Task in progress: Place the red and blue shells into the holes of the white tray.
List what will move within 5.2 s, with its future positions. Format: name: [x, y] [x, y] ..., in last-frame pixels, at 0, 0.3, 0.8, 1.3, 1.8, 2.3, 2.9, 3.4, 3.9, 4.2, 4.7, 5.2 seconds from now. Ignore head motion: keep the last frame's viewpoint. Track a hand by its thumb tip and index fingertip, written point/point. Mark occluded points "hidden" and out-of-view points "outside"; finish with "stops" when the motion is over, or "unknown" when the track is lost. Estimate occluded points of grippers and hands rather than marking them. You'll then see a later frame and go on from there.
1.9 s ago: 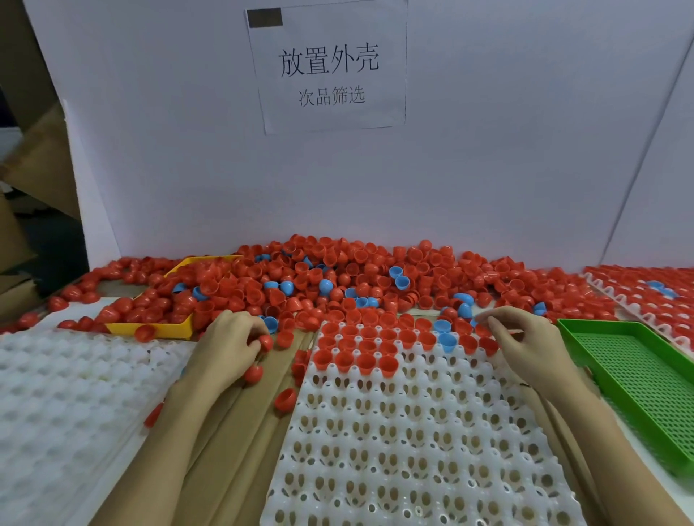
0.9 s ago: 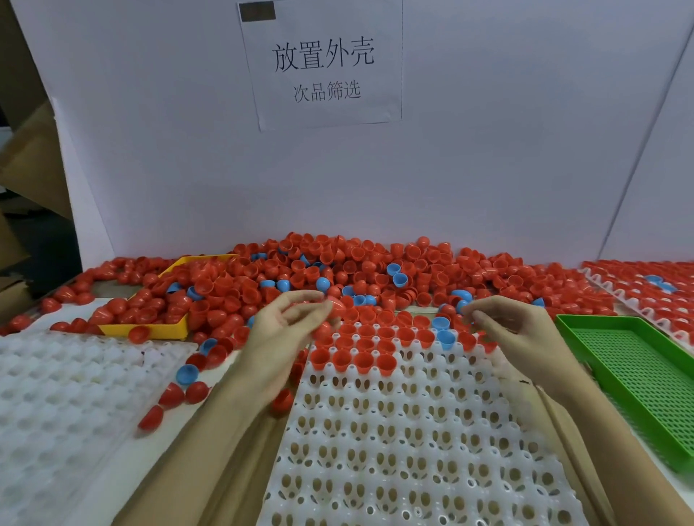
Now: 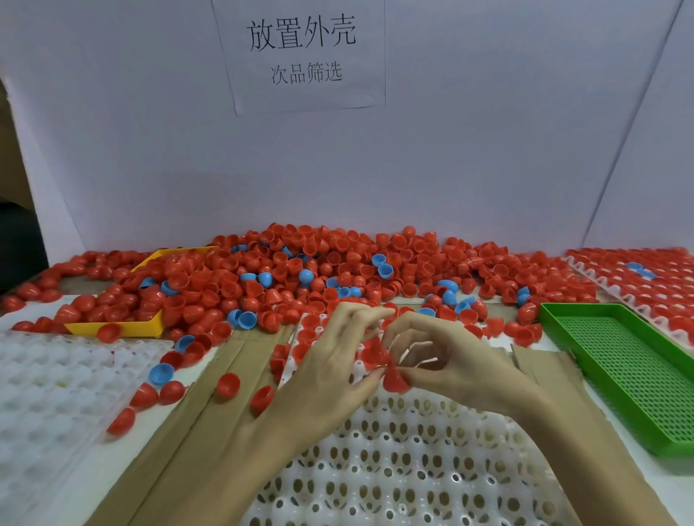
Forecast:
red shell: [396, 379] [413, 341] [391, 358] stops
red shell: hidden hidden hidden hidden hidden hidden hidden [442, 282] [407, 332] [393, 357] [391, 354] [381, 355]
left hand: [387, 366]/[394, 309] [383, 373]/[379, 370] [405, 416]/[405, 406] [402, 409]/[404, 403] [404, 407]/[404, 404] [402, 408]/[401, 406] [403, 409]/[400, 407] [401, 406]/[400, 402] [397, 372]/[413, 340] [377, 341]/[382, 324] [368, 341]/[370, 346] [396, 365]/[372, 343]
right hand: [396, 372]/[386, 348] [412, 331]/[406, 326] [397, 347]/[389, 340] [472, 286]/[451, 298] [473, 341]/[467, 316] [492, 317]/[475, 304] [433, 294]/[420, 279] [437, 280]/[452, 286] [406, 324]/[402, 320] [399, 325]/[389, 365] [400, 350]/[384, 322] [401, 340]/[394, 338]

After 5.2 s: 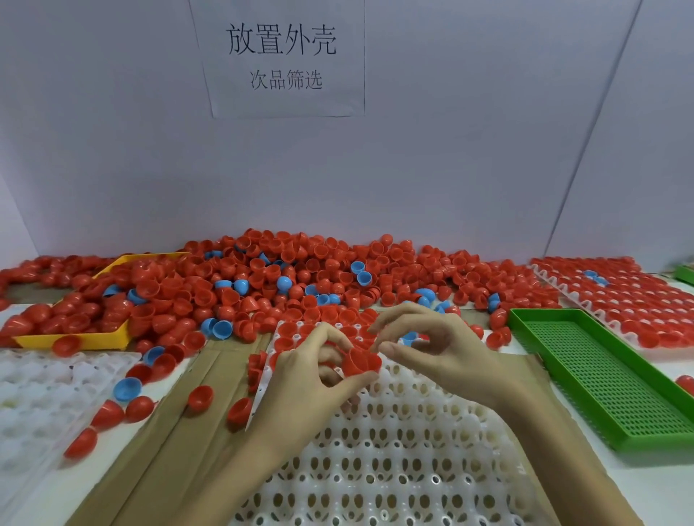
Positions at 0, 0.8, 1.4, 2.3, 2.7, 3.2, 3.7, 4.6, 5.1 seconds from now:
red shell: [363, 362] [394, 363] stops
red shell: hidden hidden hidden [362, 303] [350, 341] [377, 319] [370, 338] [422, 350] [417, 367]
left hand: [378, 372]/[354, 351] [396, 418]/[395, 406] [396, 419]/[393, 412] [374, 377]/[376, 376] [363, 358]/[352, 331] [284, 320]/[294, 289] [359, 345]/[348, 296] [398, 405]/[409, 363] [399, 427]/[408, 408]
right hand: [383, 347]/[375, 345] [393, 352]/[389, 358] [385, 294]/[375, 291] [400, 272]/[370, 298] [378, 316]/[352, 340] [406, 297]/[381, 311] [391, 312]/[371, 334] [426, 344]/[416, 341] [410, 355]/[406, 353]

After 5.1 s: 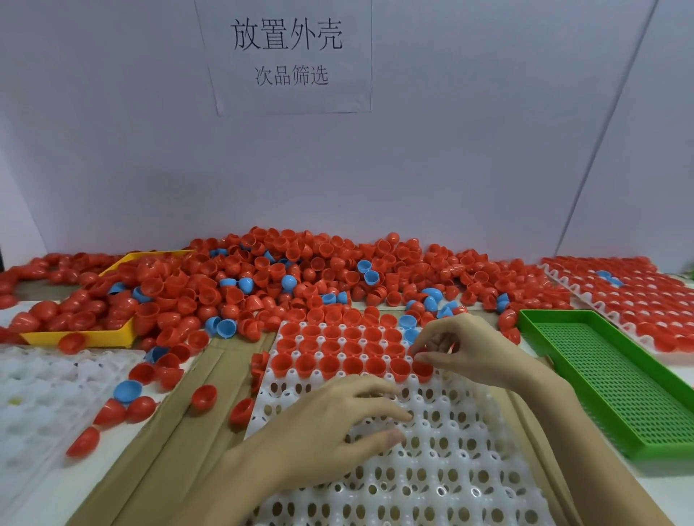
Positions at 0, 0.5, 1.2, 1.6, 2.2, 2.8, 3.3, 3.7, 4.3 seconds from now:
red shell: hidden hidden [409, 283] [427, 319] [429, 336] [432, 337] [440, 357] [440, 370] [442, 370]
left hand: [404, 431]/[414, 410] [404, 429]/[411, 411] [401, 425]/[407, 411] [400, 427]/[409, 415] [398, 423]/[408, 412] [398, 424]/[408, 410] [398, 425]/[409, 411] [398, 427]/[411, 410] [321, 274]/[325, 269]
right hand: [416, 356]/[412, 354] [434, 297]/[416, 293] [421, 278]/[403, 269] [431, 316]/[426, 303] [429, 334]/[435, 343] [436, 319]/[437, 340] [428, 353]/[435, 347] [427, 356]/[431, 358] [430, 328]/[432, 352]

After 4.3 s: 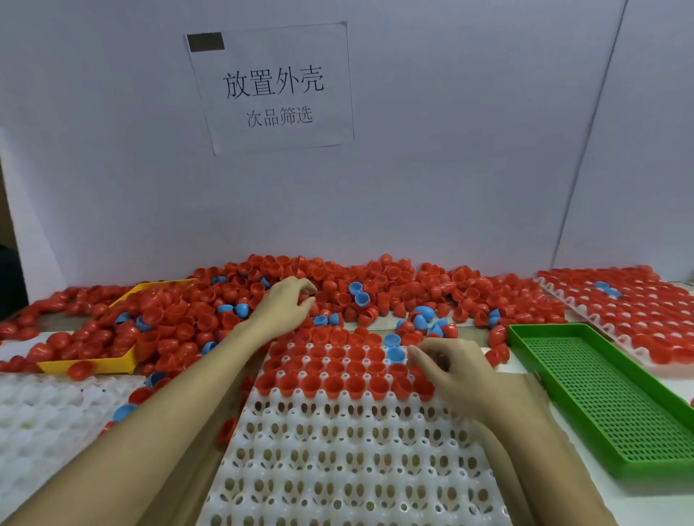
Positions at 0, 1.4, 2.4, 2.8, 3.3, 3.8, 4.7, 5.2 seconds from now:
red shell: [307, 297] [377, 373] [446, 385] stops
red shell: hidden hidden hidden hidden hidden hidden [364, 348] [334, 342]
left hand: [311, 298]/[315, 292] [363, 377]/[374, 367] [385, 450]/[394, 432] [389, 439]/[399, 430] [367, 306]/[380, 304] [355, 310]/[363, 307] [365, 368]/[367, 334] [339, 352]/[339, 331]
right hand: [410, 347]/[415, 371] [387, 358]/[380, 353] [441, 376]/[440, 369] [440, 349]/[442, 360] [417, 350]/[419, 369] [421, 347]/[423, 367] [380, 356]/[373, 335] [417, 316]/[440, 288]

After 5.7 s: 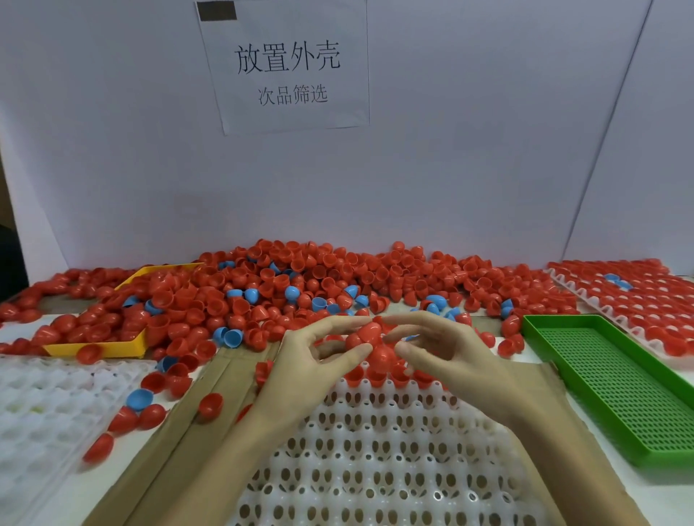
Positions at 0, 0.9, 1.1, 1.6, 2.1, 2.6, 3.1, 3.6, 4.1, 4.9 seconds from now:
red shell: [369, 335] [335, 329] [316, 323] [296, 321] [282, 315] [304, 323] [329, 330] [327, 346] [276, 395] hidden
left hand: [370, 348]/[372, 318] [321, 319]/[319, 309] [305, 318]/[304, 305] [304, 313]/[299, 306] [288, 306]/[283, 300] [288, 303]/[289, 308] [321, 317]/[305, 313] [329, 329]/[328, 347] [276, 384]/[273, 380] [290, 355]/[298, 343]
right hand: [396, 344]/[385, 321] [406, 336]/[399, 318] [424, 314]/[439, 266] [420, 367]/[412, 353] [397, 291]/[389, 249] [378, 300]/[377, 282] [330, 346]/[325, 322] [340, 357]/[346, 332] [428, 312]/[414, 313] [447, 311]/[433, 311]

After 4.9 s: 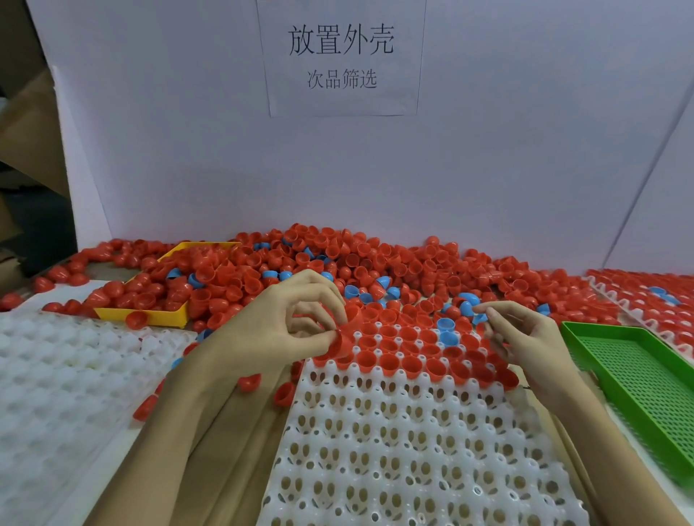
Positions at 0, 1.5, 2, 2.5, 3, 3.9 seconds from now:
red shell: [330, 345] [315, 391] [315, 391] [315, 391] [315, 391] hidden
left hand: [335, 338]/[345, 327] [298, 382]/[302, 368] [303, 323]/[308, 298] [280, 327]/[280, 312] [247, 319]/[251, 295] [432, 364]/[401, 351]
right hand: [488, 310]/[473, 308] [505, 309]/[491, 307] [502, 311]/[487, 308] [506, 310]/[492, 307] [506, 311]/[491, 308] [434, 364]/[416, 345]

